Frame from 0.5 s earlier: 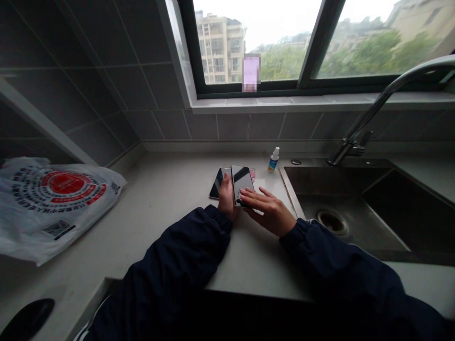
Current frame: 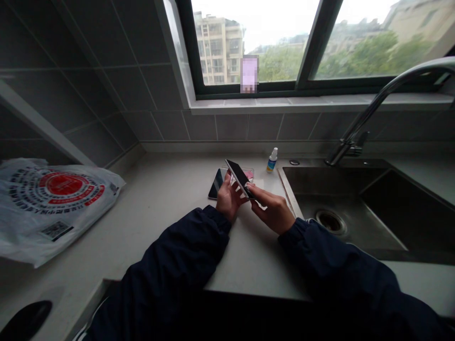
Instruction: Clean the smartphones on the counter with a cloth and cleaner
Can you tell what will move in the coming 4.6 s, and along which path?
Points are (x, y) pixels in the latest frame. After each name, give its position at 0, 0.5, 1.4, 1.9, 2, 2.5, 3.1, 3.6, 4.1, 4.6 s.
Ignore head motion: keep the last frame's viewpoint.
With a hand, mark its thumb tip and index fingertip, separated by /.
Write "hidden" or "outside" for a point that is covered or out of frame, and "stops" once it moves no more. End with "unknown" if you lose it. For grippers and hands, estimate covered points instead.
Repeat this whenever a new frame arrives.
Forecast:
white-backed smartphone: (241, 180) (250, 176) (241, 183) (239, 183) (238, 183) (234, 183) (251, 196) (254, 205) (251, 204) (251, 208)
small gray cleaning cloth: hidden hidden (257, 205) (253, 212) (252, 212) (260, 194) (271, 181) (273, 177) (254, 179) (249, 181)
left hand: (230, 174)/(237, 168) (242, 180)/(239, 169) (223, 173)/(249, 173) (223, 176)/(250, 175) (222, 176)/(248, 175) (219, 175)/(243, 174) (250, 188)/(264, 191) (246, 182)/(274, 206) (241, 182)/(268, 188) (244, 182)/(266, 183)
right hand: (253, 202)/(244, 186) (257, 191)/(257, 184) (254, 194)/(250, 193) (246, 199)/(244, 199) (245, 201)/(243, 199) (258, 192)/(260, 190) (273, 178)/(273, 177) (274, 179)/(273, 175) (254, 194)/(252, 178) (251, 199)/(246, 180)

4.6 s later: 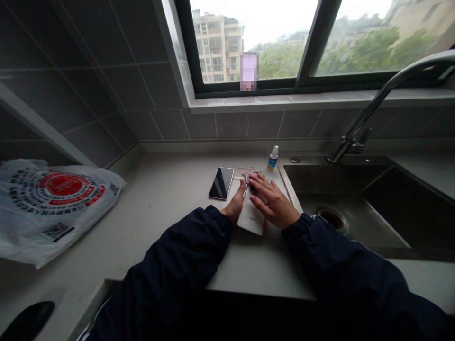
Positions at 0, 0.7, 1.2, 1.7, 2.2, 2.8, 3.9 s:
white-backed smartphone: (252, 207) (248, 199) (247, 195) (252, 206) stops
small gray cleaning cloth: (250, 180) (244, 190) (242, 192) (248, 181) (252, 178) (255, 178) (260, 177)
left hand: (244, 181)/(267, 182) (234, 177)/(259, 182) (230, 177)/(258, 181) (241, 180)/(265, 182) (242, 180)/(266, 182) (243, 179)/(274, 201) (243, 179)/(270, 201)
right hand: (252, 198)/(246, 179) (249, 206)/(236, 197) (246, 212)/(236, 198) (250, 200)/(243, 181) (255, 193)/(252, 175) (257, 191)/(253, 174) (262, 185)/(258, 174)

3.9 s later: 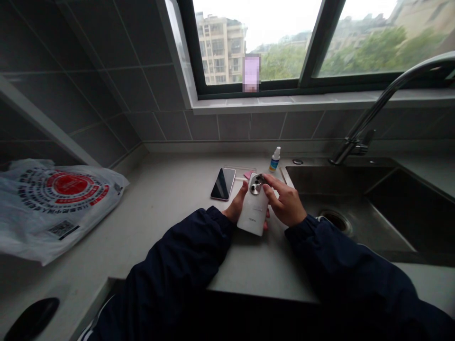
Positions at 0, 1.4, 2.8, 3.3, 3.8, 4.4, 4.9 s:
white-backed smartphone: (255, 206) (253, 202) (243, 193) (251, 199) (251, 198) (244, 194) (241, 192)
small gray cleaning cloth: (262, 178) (255, 177) (246, 192) (255, 178) (254, 181) (246, 191) (244, 196)
left hand: (244, 180)/(272, 202) (255, 187)/(270, 196) (229, 177)/(257, 180) (239, 178)/(260, 175) (238, 178)/(259, 174) (230, 176)/(260, 178) (226, 177)/(255, 179)
right hand: (264, 186)/(260, 174) (256, 195)/(254, 176) (248, 207)/(242, 191) (252, 199)/(254, 176) (252, 201)/(250, 180) (247, 209)/(242, 190) (247, 210)/(241, 196)

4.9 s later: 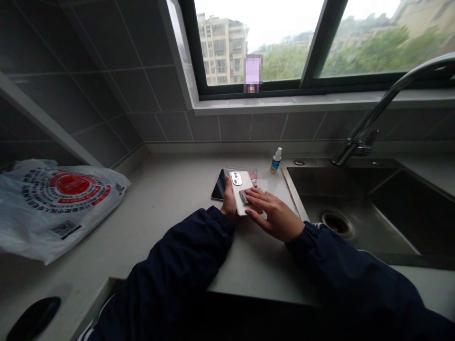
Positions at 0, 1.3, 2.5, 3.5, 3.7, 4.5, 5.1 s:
white-backed smartphone: (242, 193) (253, 201) (246, 194) (249, 196) (249, 195) (242, 191) (245, 193)
small gray cleaning cloth: (245, 197) (256, 180) (241, 199) (246, 188) (245, 189) (245, 209) (243, 196)
left hand: (227, 178)/(257, 180) (238, 180)/(266, 179) (226, 178)/(259, 182) (240, 179)/(261, 180) (239, 179)/(260, 181) (226, 180)/(254, 183) (230, 178)/(256, 183)
right hand: (248, 211)/(242, 196) (254, 200)/(255, 176) (246, 223)/(235, 202) (248, 211)/(242, 187) (246, 215)/(241, 189) (247, 220)/(238, 217) (244, 223)/(237, 198)

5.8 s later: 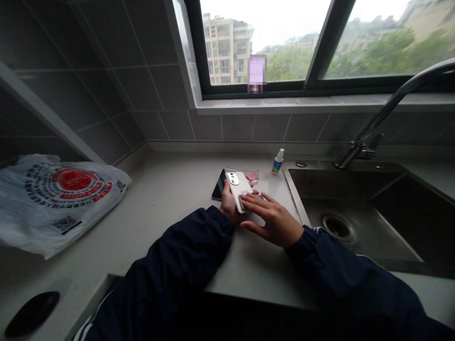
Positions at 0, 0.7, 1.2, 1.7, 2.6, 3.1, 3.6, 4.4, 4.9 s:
white-backed smartphone: (240, 191) (239, 189) (240, 190) (240, 184) (248, 184) stops
small gray cleaning cloth: (242, 202) (241, 199) (248, 197) (258, 198) (262, 209) (258, 210) (256, 212) stops
left hand: (226, 181)/(253, 182) (229, 178)/(252, 184) (233, 176)/(253, 186) (236, 175)/(248, 183) (258, 189)/(249, 176) unknown
right hand: (243, 224)/(239, 203) (244, 220)/(238, 199) (248, 211)/(242, 193) (254, 202)/(253, 185) (256, 196)/(257, 185) (254, 199)/(252, 189) stops

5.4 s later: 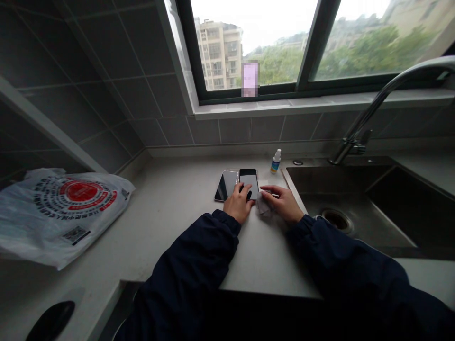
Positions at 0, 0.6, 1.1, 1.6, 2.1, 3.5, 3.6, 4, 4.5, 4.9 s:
black-screened smartphone with pale edges: (226, 186) (228, 184) (227, 185) (226, 181) (246, 184) (257, 203) stops
small gray cleaning cloth: (264, 207) (260, 196) (262, 197) (262, 197) (262, 194) (253, 184) (253, 187) (258, 179) stops
left hand: (253, 201)/(252, 185) (236, 188)/(229, 174) (233, 191)/(217, 170) (234, 189)/(214, 168) (246, 183)/(246, 183) (246, 182)/(263, 185) (247, 181)/(264, 186) (249, 182)/(264, 181) stops
right hand: (262, 193)/(259, 189) (262, 194)/(266, 188) (260, 192)/(271, 196) (261, 192)/(271, 195) (265, 187)/(271, 191) (252, 210)/(243, 193) (252, 211)/(242, 197) (256, 202)/(248, 185) (258, 199)/(255, 179) (258, 199)/(256, 178)

